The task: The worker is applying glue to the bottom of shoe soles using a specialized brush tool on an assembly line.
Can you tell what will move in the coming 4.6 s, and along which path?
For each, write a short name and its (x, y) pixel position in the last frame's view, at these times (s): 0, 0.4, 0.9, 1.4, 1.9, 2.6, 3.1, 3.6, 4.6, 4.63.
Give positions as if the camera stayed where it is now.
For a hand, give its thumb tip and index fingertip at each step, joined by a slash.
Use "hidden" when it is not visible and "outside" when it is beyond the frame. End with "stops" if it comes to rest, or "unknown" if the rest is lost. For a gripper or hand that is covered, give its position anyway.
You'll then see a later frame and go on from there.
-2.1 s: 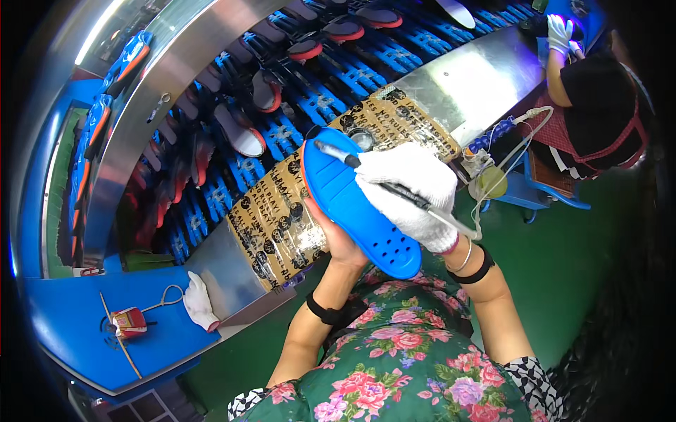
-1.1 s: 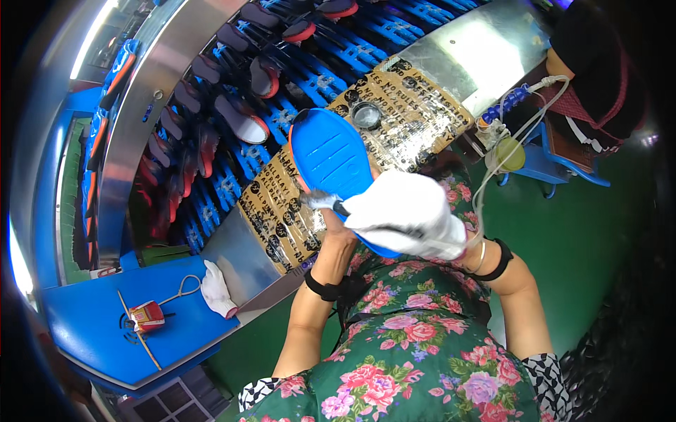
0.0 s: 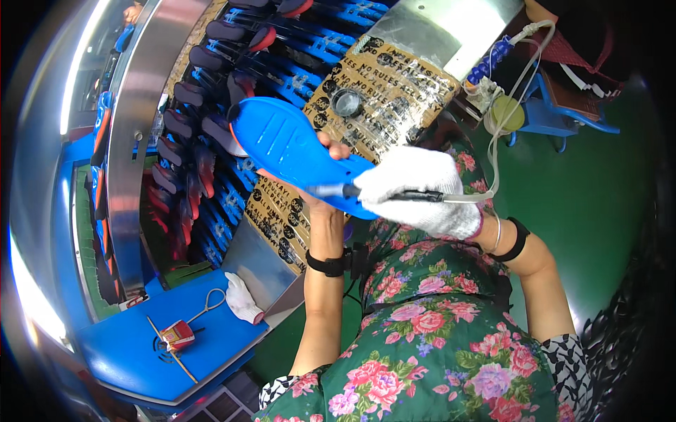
glue brush with hose: (378, 194) (385, 197) (387, 235) (394, 203) (399, 151) (387, 159) (346, 149) (350, 169) (374, 214) (376, 219)
blue shoe sole: (304, 158) (305, 154) (318, 152) (346, 140) (326, 150) (351, 170) (346, 173) (335, 162) (302, 141) (302, 144)
left hand: (257, 178)/(317, 142) (253, 174)/(309, 133) (261, 146)/(334, 116) (292, 116)/(366, 112) (306, 152)/(315, 132) (316, 187)/(375, 156) (321, 190)/(362, 154) (327, 177)/(363, 145) (275, 159)/(335, 111) (274, 159)/(333, 113)
right hand: (374, 204)/(369, 193) (383, 209)/(378, 202) (383, 250)/(370, 244) (392, 216)/(383, 210) (404, 150)/(399, 141) (381, 173)/(375, 155) (349, 169)/(330, 152) (356, 188)/(339, 172) (371, 225)/(361, 220) (374, 222)/(365, 217)

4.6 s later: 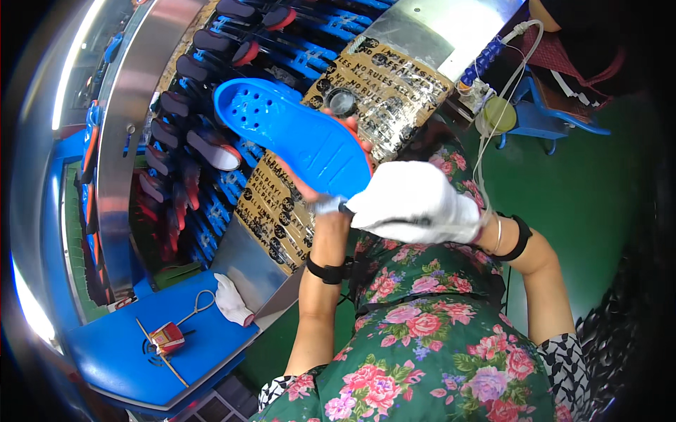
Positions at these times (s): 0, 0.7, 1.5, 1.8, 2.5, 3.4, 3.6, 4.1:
glue brush with hose: (372, 214) (376, 226) (370, 135) (369, 163) (374, 124) (390, 109) (395, 103) (349, 140)
blue shoe sole: (298, 137) (308, 126) (326, 131) (285, 147) (83, 102) stops
blue shoe sole: outside outside outside outside outside (95, 77) (209, 168) (340, 163)
left hand: (267, 154)/(328, 108) (263, 152)/(332, 108) (289, 150)/(343, 123) (253, 182)/(306, 135) (91, 87)/(114, 51) (104, 111)/(99, 88) (209, 188)/(212, 140) (290, 177)/(339, 134)
right hand: (369, 217)/(361, 212) (381, 233)/(372, 224) (375, 146)/(367, 137) (377, 167)/(368, 152) (377, 126)/(370, 116) (393, 106)/(390, 98) (399, 102)/(395, 93) (351, 150)/(344, 131)

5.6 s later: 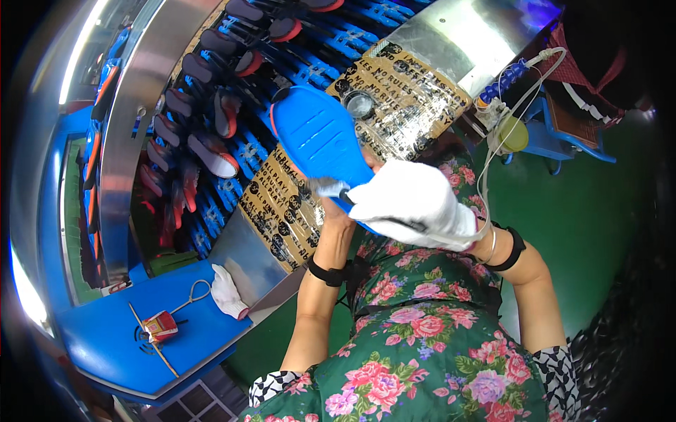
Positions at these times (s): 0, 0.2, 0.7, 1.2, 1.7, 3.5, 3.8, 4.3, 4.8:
glue brush with hose: (372, 209) (374, 188) (380, 214) (383, 224) (398, 206) (369, 163) (369, 170) (379, 176) (377, 210)
blue shoe sole: (333, 158) (322, 156) (307, 150) (326, 140) (360, 144) (368, 164) (353, 163) (321, 146) (313, 142)
left hand: (285, 171)/(357, 147) (279, 168)/(350, 142) (268, 167)/(323, 141) (269, 137)/(347, 119) (315, 119)/(371, 121) (341, 184)/(375, 156) (325, 182)/(368, 149) (299, 161)/(346, 118) (285, 160)/(345, 118)
right hand: (369, 214)/(360, 206) (376, 205)/(367, 195) (378, 221)/(373, 211) (383, 239)/(368, 233) (392, 223)/(385, 217) (367, 179)/(350, 166) (376, 184)/(366, 169) (377, 193)/(371, 177) (374, 222)/(366, 212)

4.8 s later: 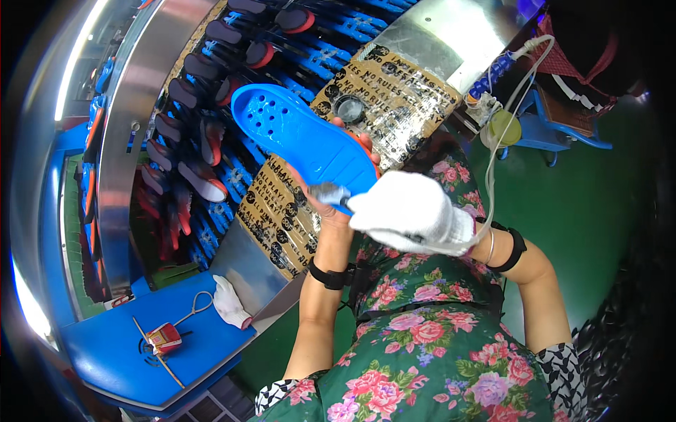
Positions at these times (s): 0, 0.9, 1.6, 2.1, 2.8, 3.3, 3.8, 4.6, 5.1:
glue brush with hose: (372, 213) (383, 205) (384, 143) (421, 123) (396, 124) (419, 111) (422, 112) (376, 122) (333, 156)
blue shoe sole: (306, 148) (333, 127) (348, 148) (190, 145) (113, 84) stops
blue shoe sole: hidden hidden hidden outside outside outside outside (226, 132) (326, 194)
left hand: (279, 167)/(336, 123) (282, 145)/(350, 118) (309, 164)/(365, 145) (141, 225)/(200, 126) outside outside (151, 15)/(131, 18) (255, 129)/(268, 107) (289, 199)/(333, 162)
right hand: (370, 225)/(361, 216) (386, 224)/(381, 214) (385, 155)/(379, 145) (435, 128)/(428, 110) (402, 122)/(397, 114) (420, 109)/(417, 102) (421, 111)/(417, 104) (386, 113)/(381, 105) (345, 157)/(334, 140)

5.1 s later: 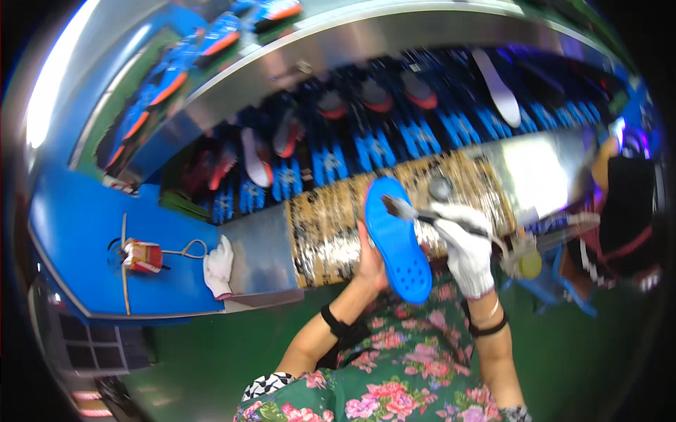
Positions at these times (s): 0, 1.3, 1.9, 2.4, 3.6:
glue brush with hose: (433, 218) (436, 244) (422, 269) (418, 275) (420, 299)
blue shoe sole: (396, 239) (400, 238) (395, 223) (397, 221) (385, 210)
left hand: (354, 223)/(407, 219) (351, 225)/(401, 214) (355, 220)/(413, 232) (373, 222)/(409, 234) (333, 186)/(399, 199)
right hand: (441, 225)/(441, 208) (430, 263)/(429, 250) (420, 280)/(420, 268) (412, 286)/(415, 273) (416, 309)/(417, 301)

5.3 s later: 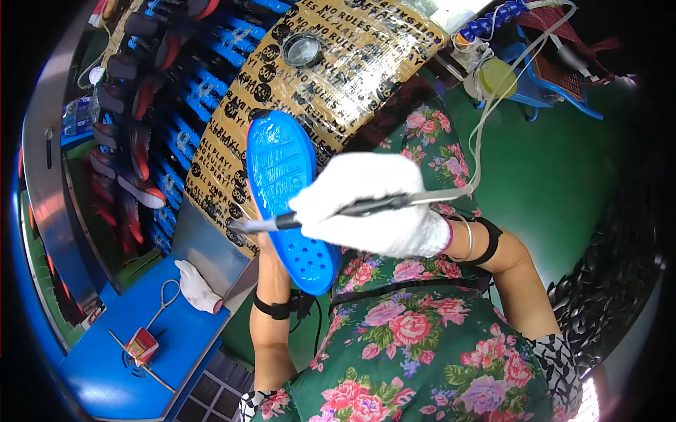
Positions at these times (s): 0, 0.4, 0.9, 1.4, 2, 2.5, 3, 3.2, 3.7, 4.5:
glue brush with hose: (317, 214) (274, 157) (322, 203) (326, 241) (308, 223) (286, 153) (297, 171) (310, 192) (307, 209) (339, 173)
blue shoe sole: (290, 203) (306, 247) (300, 211) (310, 205) (262, 186) (288, 156) (277, 150) (259, 146) (228, 120) (232, 106)
left hand: (243, 182)/(301, 159) (272, 213)/(332, 207) (272, 207)/(309, 181) (258, 233)/(284, 206) (230, 225)/(274, 165) (258, 190)/(305, 142) (254, 179)/(305, 125) (241, 178)/(291, 112) (206, 164)/(279, 86) (184, 158)/(257, 72)
right hand: (313, 232)/(311, 216) (275, 174)/(269, 155) (322, 216)/(313, 200) (336, 256)/(318, 245) (316, 238)/(291, 229) (306, 180)/(263, 165) (308, 195)/(285, 186) (320, 202)/(295, 195) (316, 222)/(294, 218) (340, 205)/(334, 195)

